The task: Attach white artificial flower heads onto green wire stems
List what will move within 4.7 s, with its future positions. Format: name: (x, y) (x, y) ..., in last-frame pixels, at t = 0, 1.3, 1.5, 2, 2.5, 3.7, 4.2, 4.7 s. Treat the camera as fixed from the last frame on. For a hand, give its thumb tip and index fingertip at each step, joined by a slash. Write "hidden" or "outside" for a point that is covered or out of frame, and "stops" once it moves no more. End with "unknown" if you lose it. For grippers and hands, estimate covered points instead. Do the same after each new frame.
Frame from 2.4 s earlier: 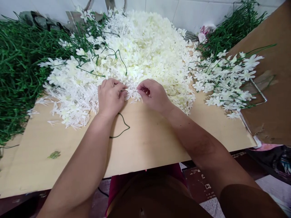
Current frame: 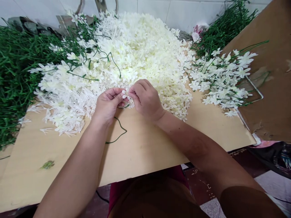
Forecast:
bent green wire stem: (125, 131) (125, 131) (125, 131) (132, 117) (139, 101) (118, 112) (118, 118) (118, 118)
white artificial flower head: (126, 94) (125, 95) (124, 94) (110, 92) (129, 90) (131, 94) stops
left hand: (130, 92)/(124, 93) (132, 92)/(122, 91) (126, 89)/(117, 89) (114, 82)/(107, 86) (126, 94)/(125, 91) (132, 96)/(125, 96) (127, 100)/(125, 101) (128, 100)/(125, 102)
right hand: (128, 90)/(130, 96) (125, 92)/(128, 89) (122, 94)/(128, 96) (115, 118)/(111, 121) (127, 90)/(137, 92) (128, 96)/(136, 94) (127, 96)/(133, 97) (123, 98)/(134, 97)

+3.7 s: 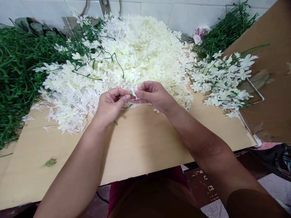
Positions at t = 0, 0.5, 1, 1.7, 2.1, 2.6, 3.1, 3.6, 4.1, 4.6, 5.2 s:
bent green wire stem: (121, 111) (121, 117) (120, 118) (117, 119) (117, 119) (118, 118) (120, 118) (121, 119) (117, 120) (115, 122) (115, 123)
white artificial flower head: (134, 93) (132, 95) (132, 95) (129, 102) (132, 97) (131, 97) (130, 100) (129, 97) (131, 97) stops
left hand: (135, 96)/(128, 96) (130, 100)/(128, 101) (131, 99)/(128, 102) (130, 103)/(127, 103) (132, 97)/(128, 103) (135, 95)/(129, 104) (136, 96)/(126, 104) (135, 93)/(127, 103) (134, 90)/(124, 104) (135, 92)/(127, 104) (134, 93)/(125, 105)
right hand: (132, 95)/(140, 94) (130, 96)/(136, 97) (127, 97)/(137, 97) (127, 101)/(132, 102) (125, 98)/(134, 96) (128, 99)/(134, 96) (123, 102)/(134, 98) (120, 98)/(134, 97) (126, 97)/(135, 95) (127, 98)/(137, 96) (126, 98)/(135, 96)

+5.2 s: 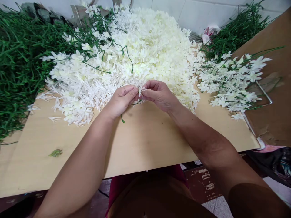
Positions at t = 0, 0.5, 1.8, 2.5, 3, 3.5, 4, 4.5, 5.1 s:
bent green wire stem: (124, 116) (122, 115) (134, 121) stops
white artificial flower head: (140, 91) (140, 93) (151, 130) stops
white artificial flower head: hidden hidden hidden (148, 81) (137, 86) (134, 86) (129, 89) (131, 89) (135, 89)
left hand: (144, 87)/(133, 100) (146, 88)/(132, 100) (126, 90)/(129, 92) (125, 87)/(126, 86) (137, 85)/(132, 84) (137, 86)/(133, 85) (137, 90)/(133, 84) (138, 91)/(134, 86) (139, 89)/(133, 87)
right hand: (137, 92)/(144, 91) (138, 96)/(144, 92) (145, 93)/(136, 93) (149, 83)/(146, 85) (139, 84)/(141, 86) (134, 83)/(139, 88) (133, 88)/(132, 95) (135, 87)/(133, 93) (136, 87)/(139, 92)

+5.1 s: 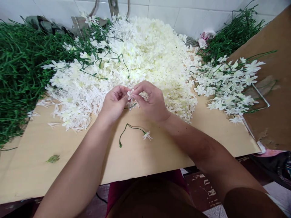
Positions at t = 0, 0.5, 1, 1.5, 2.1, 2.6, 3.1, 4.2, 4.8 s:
bent green wire stem: (130, 127) (130, 127) (130, 127) (130, 126) (126, 120) (120, 117) (117, 124) (116, 126) (118, 124)
white artificial flower head: (147, 135) (147, 135) (147, 135) (147, 135) (143, 129) (119, 134) (118, 138) (117, 141) (119, 139)
white artificial flower head: (130, 95) (135, 91) (136, 94) (131, 106) (140, 99) (132, 102) (129, 105) stops
left hand: (135, 95)/(129, 92) (139, 94)/(131, 94) (140, 96)/(131, 97) (118, 140)/(129, 140) (134, 105)/(131, 104) (132, 100)/(126, 106) (129, 104)/(124, 108) (127, 106)/(125, 109) (127, 104)/(124, 108)
right hand: (131, 93)/(135, 97) (131, 91)/(137, 87) (131, 96)/(138, 95) (129, 110)/(134, 105) (139, 98)/(141, 99) (131, 103)/(136, 103) (125, 109)/(134, 106) (124, 112)/(134, 107) (121, 110)/(133, 106)

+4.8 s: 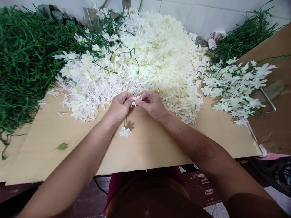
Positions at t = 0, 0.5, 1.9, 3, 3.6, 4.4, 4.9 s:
white artificial flower head: (125, 132) (122, 129) (120, 130) (130, 128) (130, 129) (125, 129) (120, 129)
right hand: (131, 103)/(140, 101) (136, 98)/(139, 99) (134, 102)/(142, 101) (134, 102)/(141, 101) (134, 103)/(143, 101) (137, 100)/(142, 100) (136, 99)/(140, 100)

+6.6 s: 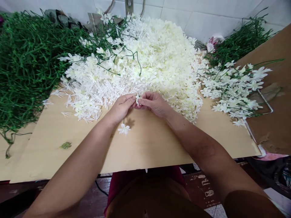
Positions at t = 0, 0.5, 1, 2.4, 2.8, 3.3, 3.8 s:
bent green wire stem: (125, 116) (127, 119) (257, 71) hidden hidden hidden hidden
white artificial flower head: (138, 99) (139, 98) (276, 60) hidden hidden hidden hidden
left hand: (140, 98)/(133, 107) (140, 98)/(134, 106) (132, 87)/(133, 97) (141, 99)/(137, 98) (138, 95)/(133, 97) (143, 96)/(134, 95) (139, 100)/(139, 98)
right hand: (136, 101)/(141, 103) (130, 101)/(142, 102) (253, 69)/(282, 48) (142, 100)/(144, 102) (134, 103)/(135, 99) (133, 98)/(138, 99) (153, 91)/(154, 93)

